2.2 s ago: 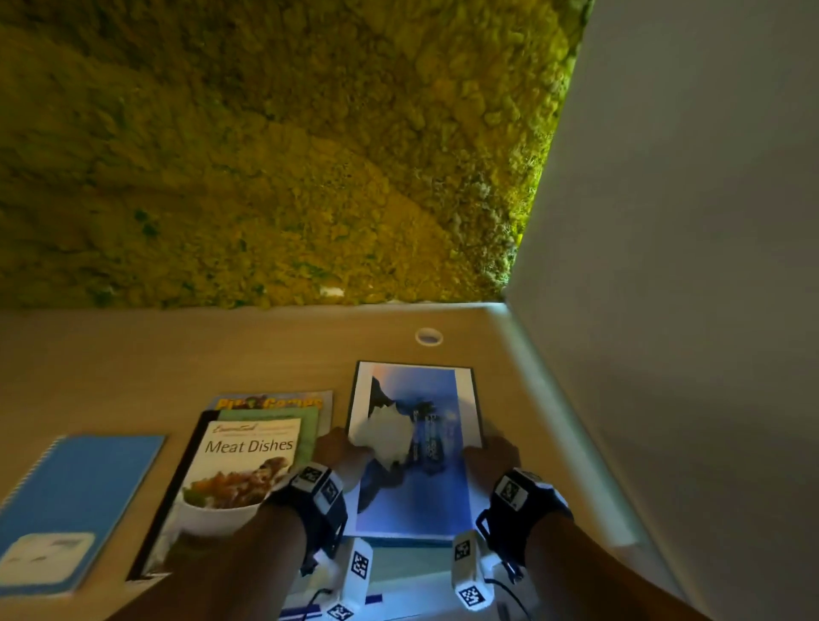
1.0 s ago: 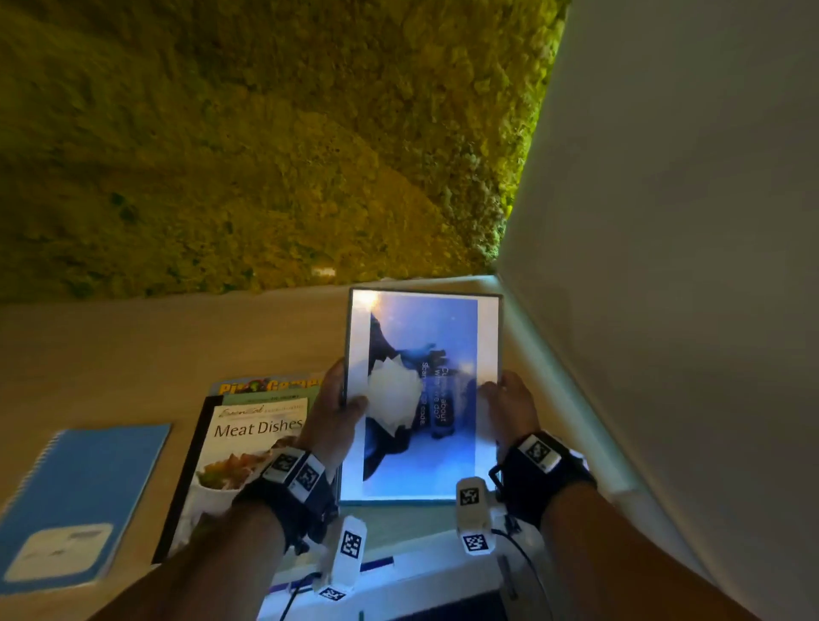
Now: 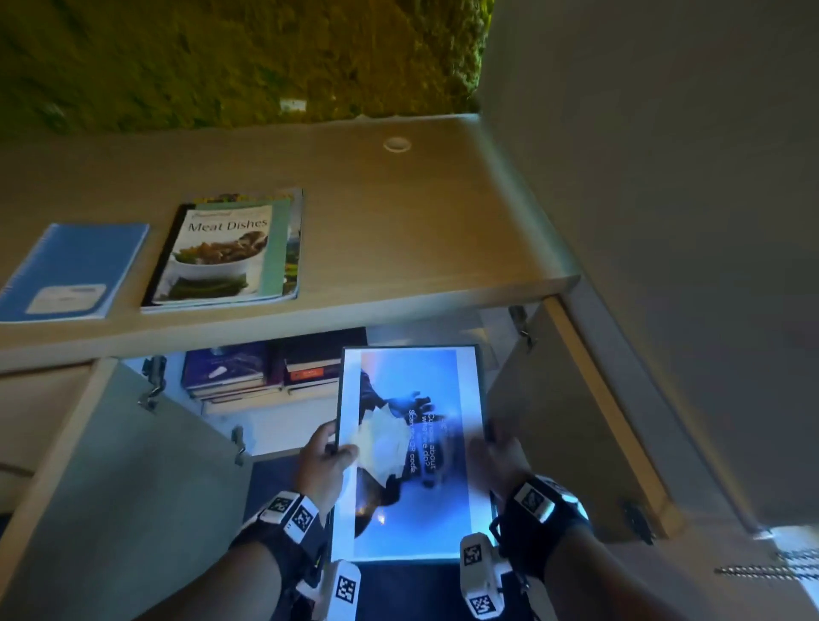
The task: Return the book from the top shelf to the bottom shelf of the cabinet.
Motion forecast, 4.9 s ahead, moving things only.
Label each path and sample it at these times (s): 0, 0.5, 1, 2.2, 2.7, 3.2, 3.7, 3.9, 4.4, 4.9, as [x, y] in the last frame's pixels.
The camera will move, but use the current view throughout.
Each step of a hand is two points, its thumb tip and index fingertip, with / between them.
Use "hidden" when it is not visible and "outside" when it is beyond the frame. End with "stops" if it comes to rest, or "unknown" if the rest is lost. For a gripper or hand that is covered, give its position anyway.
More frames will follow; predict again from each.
stack of blue picture books with white border: [412, 448] [418, 394] [426, 340] [433, 300] [434, 293] [432, 289] [435, 291] [428, 285] stops
left hand: [354, 450]/[353, 431] [389, 393]/[386, 367] [412, 352]/[405, 334] [435, 336]/[426, 309] [430, 320]/[421, 296] [423, 298]/[416, 280] [425, 309]/[418, 282] [427, 327]/[415, 304] [379, 384]/[381, 379] [259, 298]/[267, 302]
right hand: [477, 447]/[471, 440] [463, 389]/[462, 379] [462, 332]/[461, 327] [444, 331]/[444, 312] [443, 309]/[448, 307] [438, 305]/[448, 303] [443, 301]/[453, 303] [440, 313]/[446, 313] [375, 376]/[382, 374] [267, 306]/[262, 302]

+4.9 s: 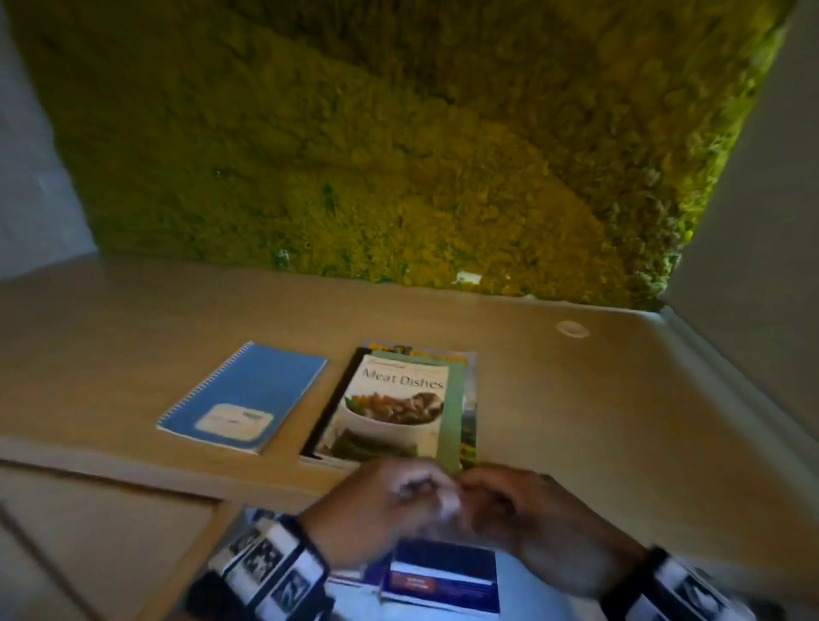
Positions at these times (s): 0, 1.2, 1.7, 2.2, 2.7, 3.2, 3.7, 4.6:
stack of magazines with Meat Dishes cookbook: [394, 407] [414, 499] outside outside [585, 620] [597, 613] [601, 616] [593, 612]
left hand: [459, 500]/[459, 504] [372, 473]/[365, 464] outside outside [563, 606]/[564, 598] outside/[595, 602] outside/[602, 615] outside/[581, 593]
right hand: [461, 511]/[451, 501] [472, 488]/[528, 475] outside outside [623, 620]/[650, 602] [642, 609]/[651, 593] [626, 616]/[645, 608] [614, 602]/[629, 591]

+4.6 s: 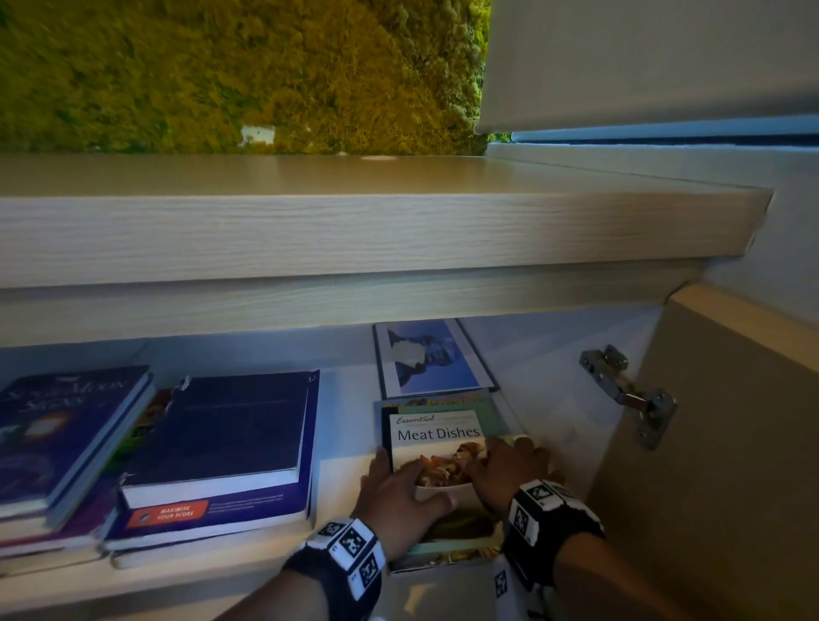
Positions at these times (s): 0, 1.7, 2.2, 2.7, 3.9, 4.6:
stack of blue picture books with white border: [429, 357] [430, 375] [432, 371] [400, 366] [370, 366] [380, 365]
stack of magazines with Meat Dishes cookbook: [442, 474] [435, 458] [435, 458] [434, 482] [456, 432] [450, 402]
left hand: [458, 498]/[427, 459] [397, 377]/[402, 374] unknown
right hand: [466, 455]/[487, 443] [462, 384]/[475, 393] [458, 391]/[473, 393] [449, 437]/[471, 404] [417, 511]/[406, 448] [427, 451]/[440, 400]

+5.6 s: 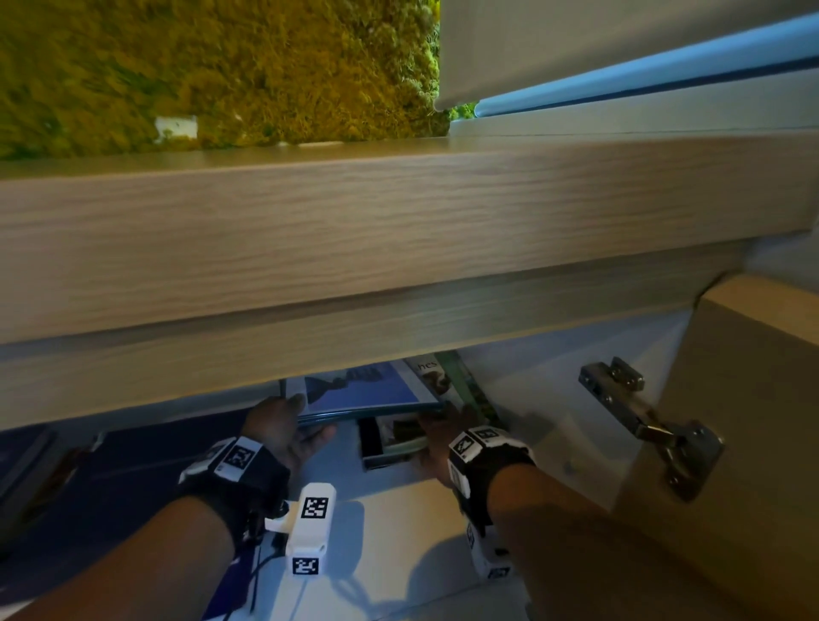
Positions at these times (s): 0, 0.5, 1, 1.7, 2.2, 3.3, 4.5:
stack of blue picture books with white border: [358, 391] [366, 399] [373, 406] [411, 487] [425, 470] [430, 463] hidden
stack of magazines with Meat Dishes cookbook: [412, 425] hidden hidden [395, 364] [395, 364] [395, 364] hidden

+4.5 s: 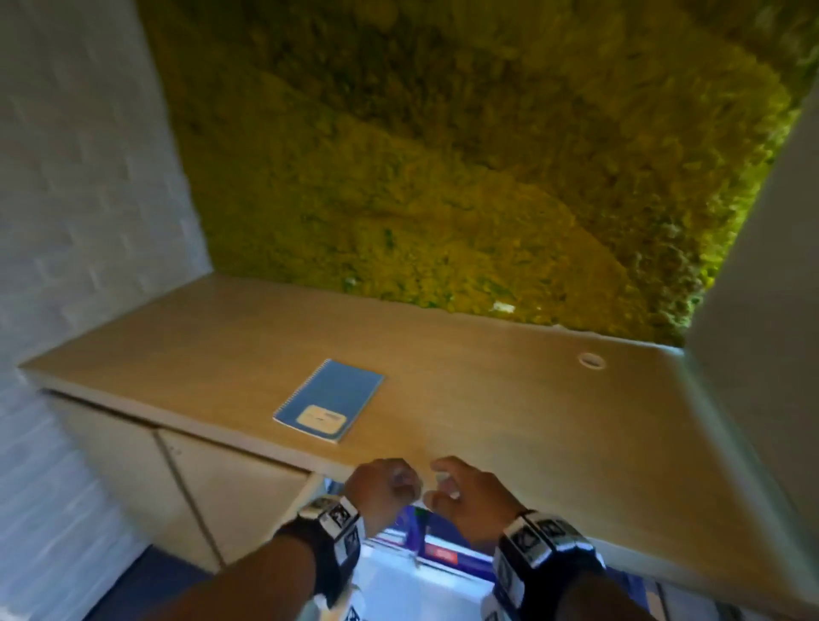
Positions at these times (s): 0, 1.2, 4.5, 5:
blue spiral notebook: [330, 398] [378, 442] hidden hidden
left hand: [410, 491]/[413, 485] [346, 453]/[349, 442] unknown
right hand: [425, 498]/[429, 470] [406, 471]/[412, 479] unknown

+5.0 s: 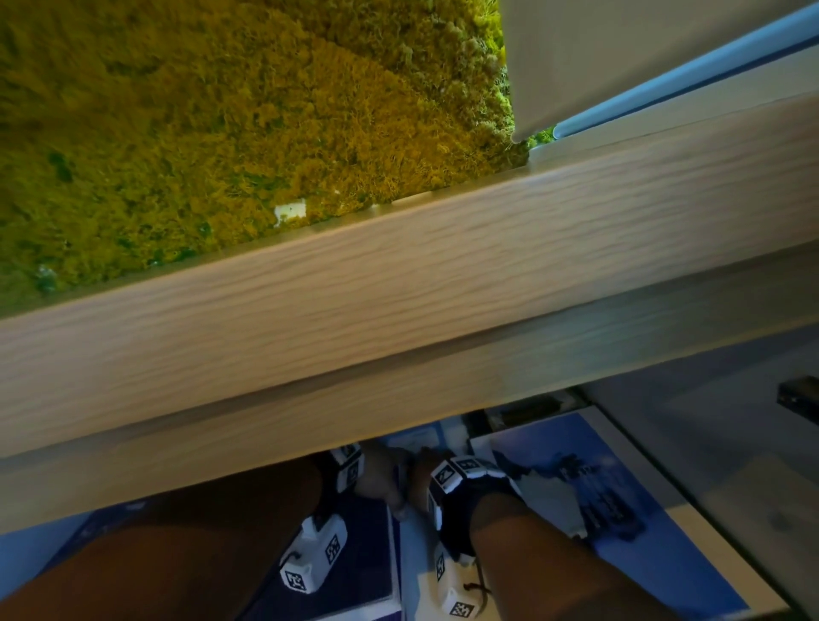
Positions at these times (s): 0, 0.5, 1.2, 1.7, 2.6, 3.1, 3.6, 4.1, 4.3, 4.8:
stack of blue picture books with white border: [601, 512] [601, 512] [601, 512] [601, 512] [601, 512] [601, 512] [601, 512] [575, 522] stops
stack of dark blue Kaplan books: [352, 563] [352, 563] [313, 558] [310, 566] [272, 596] [289, 572] [289, 581] [283, 587] stops

